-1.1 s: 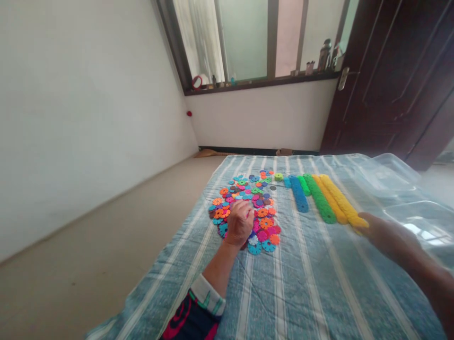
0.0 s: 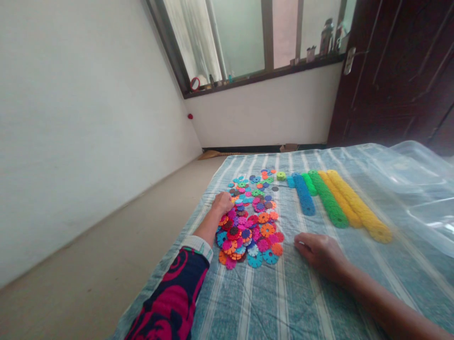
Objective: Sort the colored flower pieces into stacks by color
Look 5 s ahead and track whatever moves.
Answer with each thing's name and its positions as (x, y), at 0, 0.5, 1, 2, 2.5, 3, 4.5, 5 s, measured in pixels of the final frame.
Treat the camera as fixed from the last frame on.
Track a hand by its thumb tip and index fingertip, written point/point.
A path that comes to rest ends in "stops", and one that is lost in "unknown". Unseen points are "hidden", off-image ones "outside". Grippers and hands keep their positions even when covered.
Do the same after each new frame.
yellow flower piece: (231, 200) (233, 200) (250, 206) (293, 239) (295, 240) hidden (358, 211) (358, 213)
left hand: (230, 206)/(232, 204) (229, 203)/(230, 202) (251, 206)/(250, 208) (294, 242)/(294, 239) (296, 240)/(297, 237) (299, 233)/(294, 238) (295, 233)/(295, 238) (298, 236)/(297, 240)
right hand: (298, 243)/(298, 249) (298, 243)/(297, 247) (299, 240)/(295, 239) (294, 239)/(295, 246) (295, 241)/(292, 248) (297, 240)/(292, 246) (357, 212)/(355, 216) (354, 219)/(351, 210)

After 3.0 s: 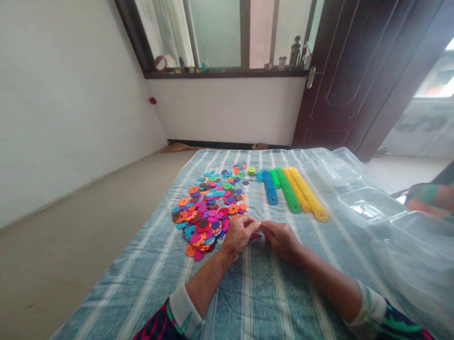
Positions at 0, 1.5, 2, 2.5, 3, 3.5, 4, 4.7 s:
left hand: (264, 222)/(260, 227) (261, 223)/(260, 227) (262, 225)/(262, 229) (263, 227)/(262, 230) (264, 227)/(263, 231) (264, 228)/(263, 231) (264, 229)/(263, 232) (230, 205)/(231, 208)
right hand: (262, 229)/(257, 235) (308, 203)/(306, 206) (306, 209)/(304, 202) (306, 208)/(304, 202) (306, 206)/(304, 202) (305, 209)/(302, 203) (306, 208)/(302, 204) (298, 205)/(295, 204)

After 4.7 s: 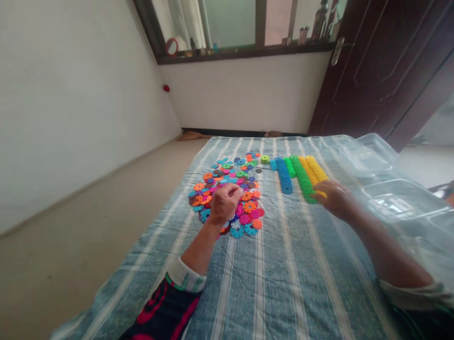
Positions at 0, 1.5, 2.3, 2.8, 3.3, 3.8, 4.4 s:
lime green flower piece: hidden hidden (219, 207) (224, 207) (224, 207) (238, 179) (263, 157)
left hand: (242, 190)/(243, 194) (221, 199)/(214, 190) (201, 195)/(204, 190) (203, 192)/(205, 189) stops
right hand: (313, 194)/(310, 193) (240, 187)/(238, 183) (224, 212)/(221, 210) (221, 216)/(223, 210) (221, 216)/(224, 207) (236, 184)/(240, 183) (262, 157)/(268, 158)

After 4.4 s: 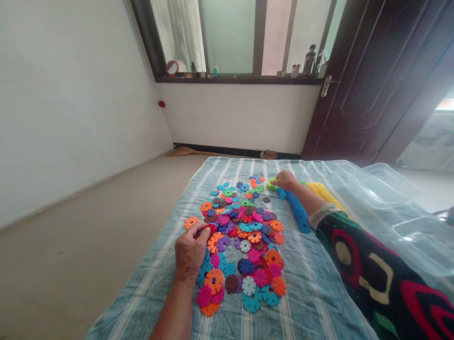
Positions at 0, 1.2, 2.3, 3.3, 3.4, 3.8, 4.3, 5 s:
right hand: (271, 183)/(276, 184) (245, 237)/(246, 234) (227, 260)/(227, 247) (235, 244)/(237, 249) (235, 245)/(238, 250) (233, 250)/(235, 253) (223, 264)/(226, 263) (216, 276)/(217, 278)

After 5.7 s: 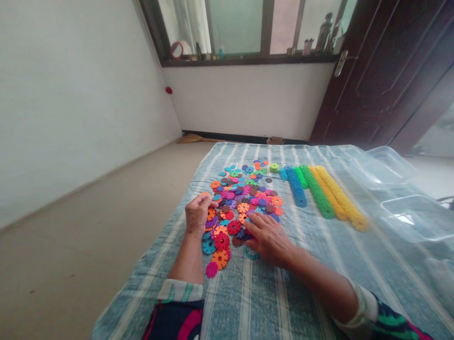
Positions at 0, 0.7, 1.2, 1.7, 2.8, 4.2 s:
right hand: (247, 244)/(243, 227) (248, 239)/(249, 243) (250, 233)/(253, 234) (265, 211)/(266, 213) (264, 215)/(262, 221) (256, 226)/(252, 217)

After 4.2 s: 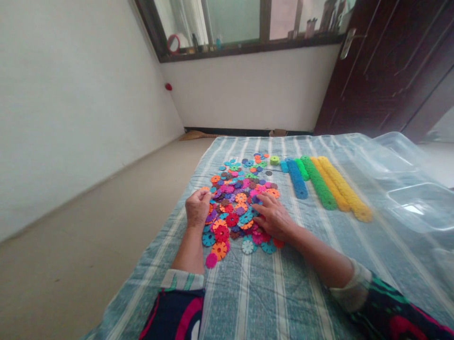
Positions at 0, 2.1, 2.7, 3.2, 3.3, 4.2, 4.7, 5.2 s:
blue flower piece: hidden (286, 217) (277, 218) (279, 217) (286, 211) (298, 204) stops
left hand: (210, 194)/(211, 194) (244, 210)/(244, 217) (277, 222)/(275, 233) (279, 222)/(280, 230) (277, 220)/(280, 223) (256, 208)/(258, 202) (261, 217)/(257, 216) (229, 196)/(233, 192)
right hand: (255, 219)/(251, 210) (286, 213)/(284, 219) (279, 219)/(276, 219) (284, 217)/(280, 216) (291, 209)/(288, 208) (303, 204)/(299, 200) stops

